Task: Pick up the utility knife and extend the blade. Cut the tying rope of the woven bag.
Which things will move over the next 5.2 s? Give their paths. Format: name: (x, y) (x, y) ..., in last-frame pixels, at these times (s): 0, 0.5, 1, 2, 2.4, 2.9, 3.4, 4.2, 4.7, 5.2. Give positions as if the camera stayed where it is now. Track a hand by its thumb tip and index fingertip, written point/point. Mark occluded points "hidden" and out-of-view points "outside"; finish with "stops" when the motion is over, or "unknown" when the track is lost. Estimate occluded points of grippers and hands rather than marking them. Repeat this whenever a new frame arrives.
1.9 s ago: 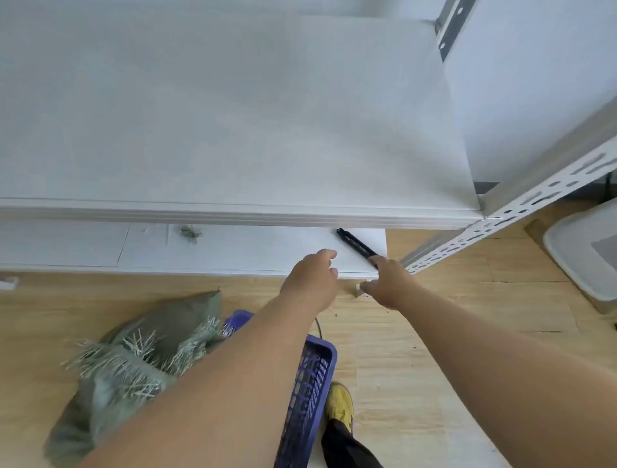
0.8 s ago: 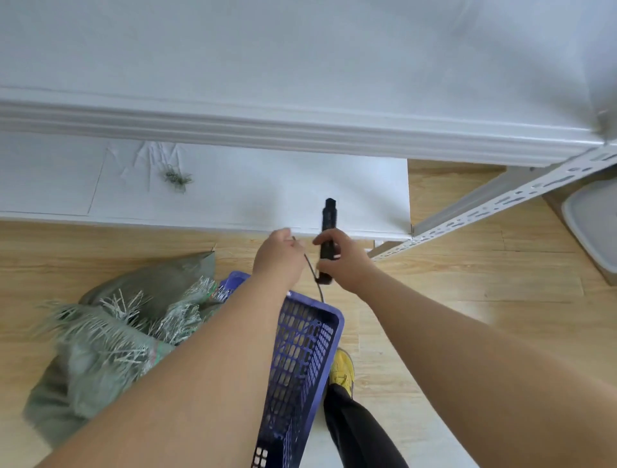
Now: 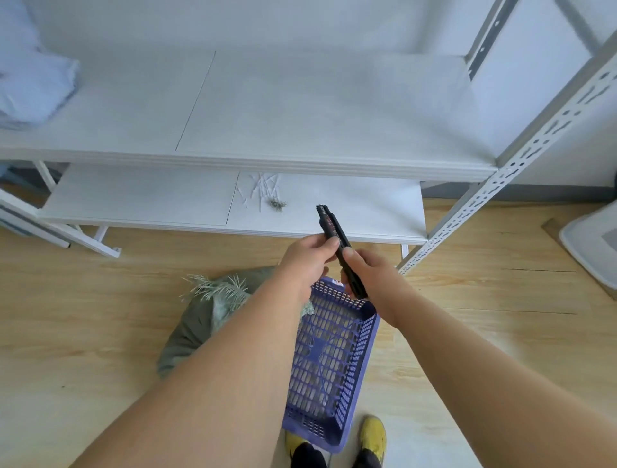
black utility knife: (341, 251) (360, 249) (337, 291) (218, 359) (218, 384) (233, 381) (242, 329) (221, 310) (221, 314) (225, 323)
green woven bag: (220, 317) (220, 317) (220, 317) (220, 317) (220, 317) (220, 317) (223, 329) (223, 327) (224, 334) (221, 336)
left hand: (338, 240)/(343, 239) (341, 230)/(346, 213) (318, 268)/(322, 258) (128, 343)/(128, 346) (161, 362)/(172, 354) (197, 362)/(200, 350) (236, 338)/(222, 315) (196, 328)/(190, 321) (209, 343)/(200, 320) (205, 335)/(190, 312)
right hand: (346, 249)/(338, 264) (360, 233)/(348, 262) (329, 270)/(316, 287) (190, 355)/(192, 348) (198, 376)/(204, 364) (220, 373)/(222, 371) (238, 333)/(234, 327) (202, 315)/(208, 315) (201, 317)/(205, 314) (210, 331)/(211, 322)

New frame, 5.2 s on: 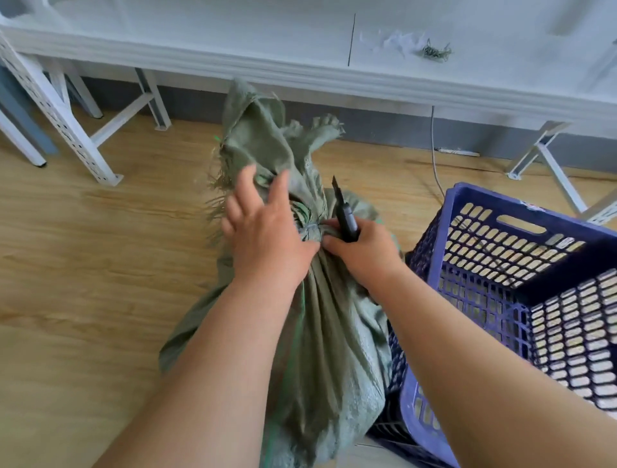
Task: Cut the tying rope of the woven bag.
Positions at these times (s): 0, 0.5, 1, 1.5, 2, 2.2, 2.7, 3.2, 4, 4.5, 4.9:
black utility knife: (350, 230) (370, 243) (376, 243) (412, 287) (402, 284) (401, 285) (396, 284) (401, 284) (409, 299) (414, 309) (398, 281)
green woven bag: (299, 294) (301, 308) (320, 316) (341, 313) (342, 310) (339, 311) (337, 314) (340, 311) (340, 314) stops
left hand: (315, 238)/(293, 173) (306, 255)/(307, 229) (353, 269)/(341, 218) (354, 255)/(360, 223) (358, 253)/(363, 217) (360, 255)/(363, 217) (360, 256)/(364, 217) (361, 253)/(362, 216) (361, 255)/(360, 217) (359, 251)/(358, 218) (357, 252)/(355, 218)
right hand: (323, 237)/(322, 221) (334, 236)/(333, 233) (344, 232)/(345, 231) (401, 258)/(390, 248) (396, 274)/(384, 251) (393, 276)/(382, 252) (390, 274)/(379, 252) (388, 278)/(384, 250) (389, 264)/(379, 253) (389, 264)/(373, 256) (386, 260)/(380, 252)

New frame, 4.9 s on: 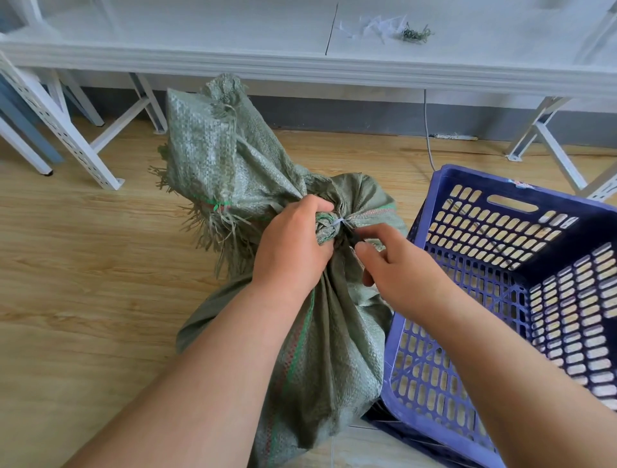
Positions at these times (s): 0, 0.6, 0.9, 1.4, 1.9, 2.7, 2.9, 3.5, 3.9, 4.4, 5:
black utility knife: (368, 259) (373, 264) (380, 283) (382, 280) (377, 278) (384, 212) (367, 206) (351, 199) (345, 205) (338, 208) (364, 135)
green woven bag: (308, 294) (307, 296) (307, 295) (303, 295) (305, 297) (309, 291) (310, 290) (298, 285) (292, 292) (288, 299) (302, 270)
thin white tie: (339, 221) (339, 221) (339, 221) (339, 221) (339, 221) (339, 221) (339, 221) (339, 221) (304, 220) (264, 218) (261, 134)
left hand: (330, 234)/(327, 200) (326, 232)/(319, 208) (323, 232)/(318, 209) (323, 231)/(319, 207) (327, 231)/(319, 215) (330, 223)/(325, 196) (332, 221)/(324, 189) (303, 205)/(304, 160) (277, 219)/(255, 200) (275, 215)/(280, 213) (259, 141)/(256, 130)
right hand: (355, 238)/(352, 232) (359, 242)/(350, 250) (359, 242)/(339, 258) (359, 240)/(340, 254) (357, 238)/(343, 249) (350, 215)/(354, 220) (333, 207)/(341, 213) (333, 204)/(340, 216) (326, 209)/(325, 208) (319, 211)/(317, 211) (327, 135)/(325, 138)

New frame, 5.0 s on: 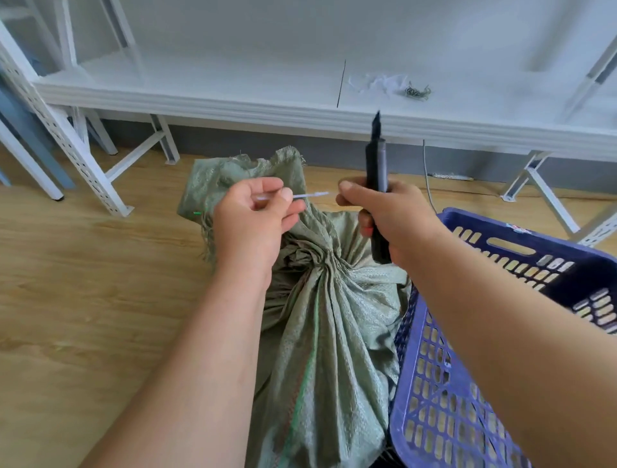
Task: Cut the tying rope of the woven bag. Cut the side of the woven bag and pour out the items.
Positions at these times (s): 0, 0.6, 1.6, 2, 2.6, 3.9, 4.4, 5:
black utility knife: (378, 189) (418, 150) (358, 243) (477, 245) outside (505, 274) (471, 303) (474, 248)
green woven bag: (318, 314) (318, 314) (317, 322) (371, 285) (391, 302) (355, 330) (357, 334) (369, 331)
thin white tie: (294, 196) (382, 134) hidden hidden hidden hidden hidden hidden
left hand: (283, 192)/(281, 183) (334, 113)/(325, 103) (316, 208)/(292, 227) (384, 212)/(363, 197) (423, 337)/(433, 302) (416, 375)/(437, 334) (442, 394)/(438, 355) (435, 341)/(443, 294)
right hand: (344, 187)/(341, 189) (386, 146)/(390, 150) (318, 238)/(334, 234) (433, 221)/(440, 226) (606, 318)/(600, 321) (477, 278)/(487, 270) (446, 319)/(452, 313) (457, 241)/(462, 236)

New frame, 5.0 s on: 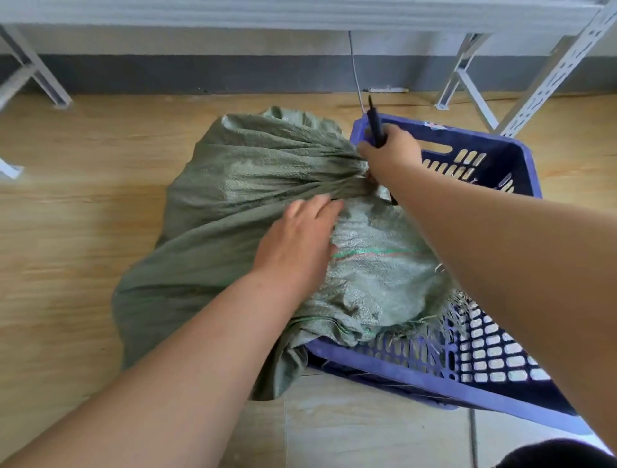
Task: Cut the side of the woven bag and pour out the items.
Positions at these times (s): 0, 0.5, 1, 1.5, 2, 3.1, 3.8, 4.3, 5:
black utility knife: (381, 145) (394, 132) (377, 174) (411, 134) (353, 164) (232, 180) (252, 131) (301, 124) (378, 60)
green woven bag: (270, 241) (272, 239) (268, 250) (278, 241) (261, 254) (242, 263) (213, 241) (233, 241) (238, 139)
left hand: (335, 240)/(342, 192) (328, 236)/(343, 234) (337, 223)/(336, 158) (340, 235)/(329, 223) (326, 243)/(336, 212) (132, 215)/(143, 210) (198, 119)/(211, 117) (143, 105)/(106, 115) (155, 111)/(132, 120)
right hand: (362, 139)/(369, 134) (370, 140)/(376, 128) (342, 150)/(357, 177) (393, 137)/(395, 124) (338, 173)/(345, 171) (223, 192)/(220, 169) (205, 83)/(221, 123) (272, 108)/(284, 105) (355, 50)/(355, 53)

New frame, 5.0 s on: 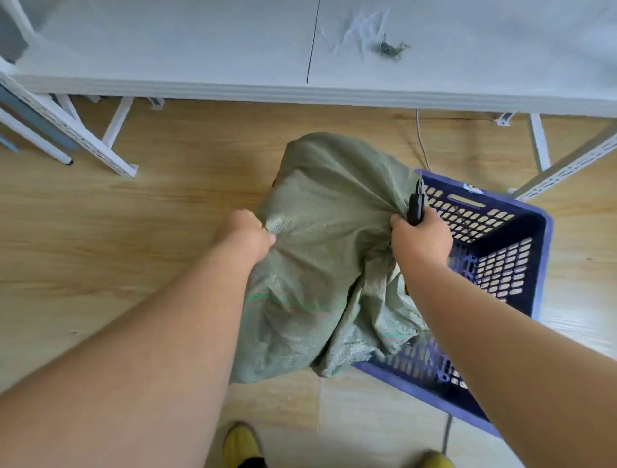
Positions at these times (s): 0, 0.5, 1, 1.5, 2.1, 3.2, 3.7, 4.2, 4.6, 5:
black utility knife: (414, 222) outside outside outside outside hidden hidden hidden hidden hidden
green woven bag: (323, 261) (403, 286) outside (597, 372) outside hidden hidden hidden hidden hidden
left hand: (277, 236)/(262, 233) (448, 301)/(429, 306) outside (586, 340)/(510, 364) outside unknown
right hand: (400, 213)/(400, 212) (608, 339)/(593, 326) outside outside outside unknown

